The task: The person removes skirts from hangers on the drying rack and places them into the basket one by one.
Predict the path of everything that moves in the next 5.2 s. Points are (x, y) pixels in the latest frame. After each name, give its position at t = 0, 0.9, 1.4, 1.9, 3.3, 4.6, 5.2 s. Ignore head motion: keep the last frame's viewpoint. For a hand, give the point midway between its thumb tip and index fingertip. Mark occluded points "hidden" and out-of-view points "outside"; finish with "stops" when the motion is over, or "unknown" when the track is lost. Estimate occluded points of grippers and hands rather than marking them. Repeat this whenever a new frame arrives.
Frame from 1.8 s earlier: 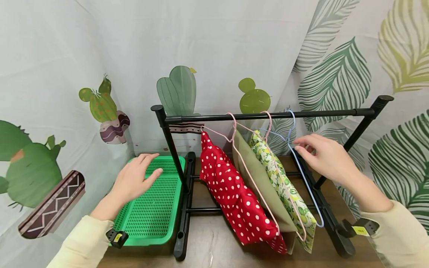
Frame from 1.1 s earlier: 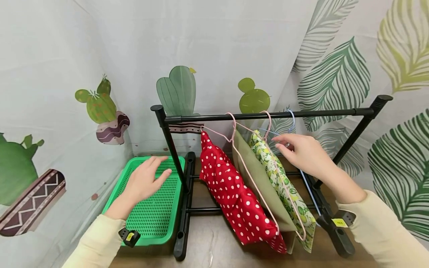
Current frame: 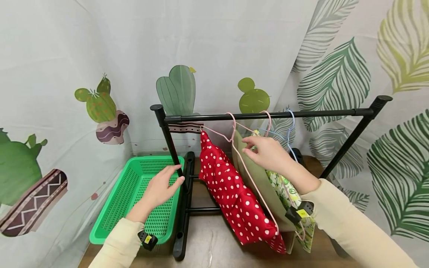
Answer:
pink wire hanger: (232, 143) (232, 141) (231, 140) (231, 139) (230, 133) (231, 129) (235, 128)
left hand: (184, 172) (194, 175) (197, 175) (199, 175) (204, 179) (213, 182) (210, 182)
right hand: (244, 145) (231, 144) (230, 145) (231, 142) (229, 135) (229, 130) (234, 130)

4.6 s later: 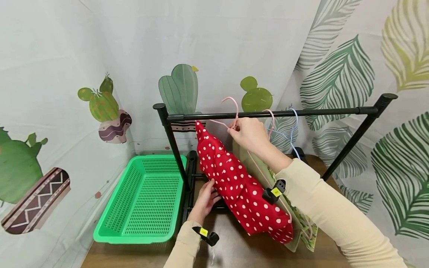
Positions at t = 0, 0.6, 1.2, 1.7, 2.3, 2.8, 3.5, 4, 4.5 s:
red polka-dot skirt: (238, 187) (237, 187) (233, 186) (229, 185) (228, 182) (226, 180) (222, 177) (217, 176) (215, 176)
pink wire hanger: (233, 128) (237, 127) (241, 128) (244, 128) stops
left hand: (215, 181) (212, 181) (202, 178) (200, 174) (202, 166) (202, 161) (196, 155) (190, 153) (182, 153)
right hand: (231, 129) (236, 129) (242, 130) (243, 130) (244, 129) (244, 131) stops

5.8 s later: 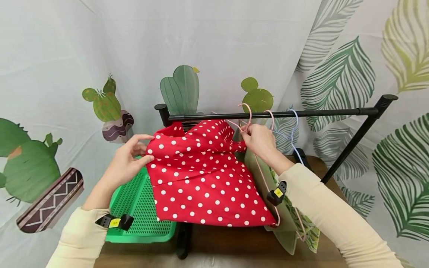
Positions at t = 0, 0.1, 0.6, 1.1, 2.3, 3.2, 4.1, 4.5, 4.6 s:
red polka-dot skirt: (204, 176) (205, 176) (204, 176) (206, 175) (204, 170) (178, 168) (141, 171) (131, 167) (126, 165)
left hand: (154, 147) (153, 150) (147, 156) (147, 157) (130, 136) (122, 122) (78, 109) (66, 102) (67, 101)

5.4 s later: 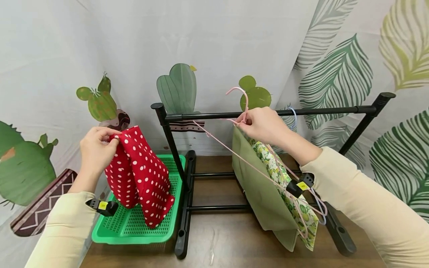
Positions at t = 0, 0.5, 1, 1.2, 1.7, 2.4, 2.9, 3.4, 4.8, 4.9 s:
red polka-dot skirt: (139, 175) (147, 181) (152, 186) (153, 187) (154, 190) (158, 192) (162, 190) (163, 192) (160, 189) (160, 189)
pink wire hanger: (242, 123) (245, 122) (251, 121) (255, 120) (268, 120) (293, 124) (313, 128) (330, 130) (378, 146) (380, 148)
left hand: (116, 134) (131, 147) (138, 157) (141, 160) (146, 166) (155, 175) (158, 178) (162, 179) (154, 167) (154, 167)
right hand: (239, 126) (243, 129) (253, 128) (252, 126) (264, 125) (287, 131) (302, 130) (319, 131) (366, 141) (368, 142)

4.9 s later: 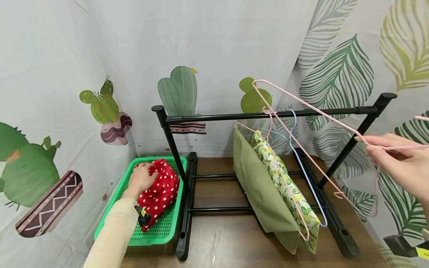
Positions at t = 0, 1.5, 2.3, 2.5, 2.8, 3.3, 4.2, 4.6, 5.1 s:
red polka-dot skirt: (161, 191) (165, 194) (166, 197) (166, 197) (148, 187) stops
pink wire hanger: (381, 148) (405, 171) (404, 183) (404, 185) (402, 190) (396, 191) (368, 171) (355, 162) (343, 151)
left hand: (155, 168) (170, 168) (174, 170) (175, 171) (179, 172) (181, 173) (183, 176) stops
right hand: (368, 142) (395, 160) (395, 171) (395, 173) (394, 180) (391, 184) (362, 168) (350, 159) (340, 152)

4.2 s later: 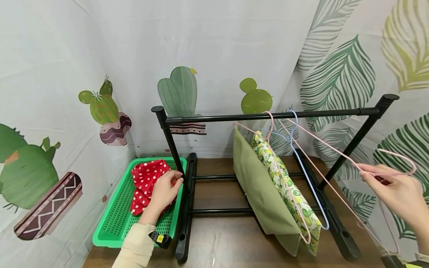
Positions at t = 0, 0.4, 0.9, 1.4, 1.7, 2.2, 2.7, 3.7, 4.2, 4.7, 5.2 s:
pink wire hanger: (370, 173) (356, 164) (345, 153) (333, 145) (326, 139) (316, 134) (310, 136) stops
left hand: (183, 178) (183, 177) (185, 178) (189, 181) (193, 184) (196, 185) (198, 184) (200, 185) (199, 184) (200, 182) (202, 181)
right hand: (364, 170) (351, 161) (341, 154) (329, 145) (326, 141) (321, 141) (309, 140) (307, 138) (313, 138) (318, 142) (307, 144)

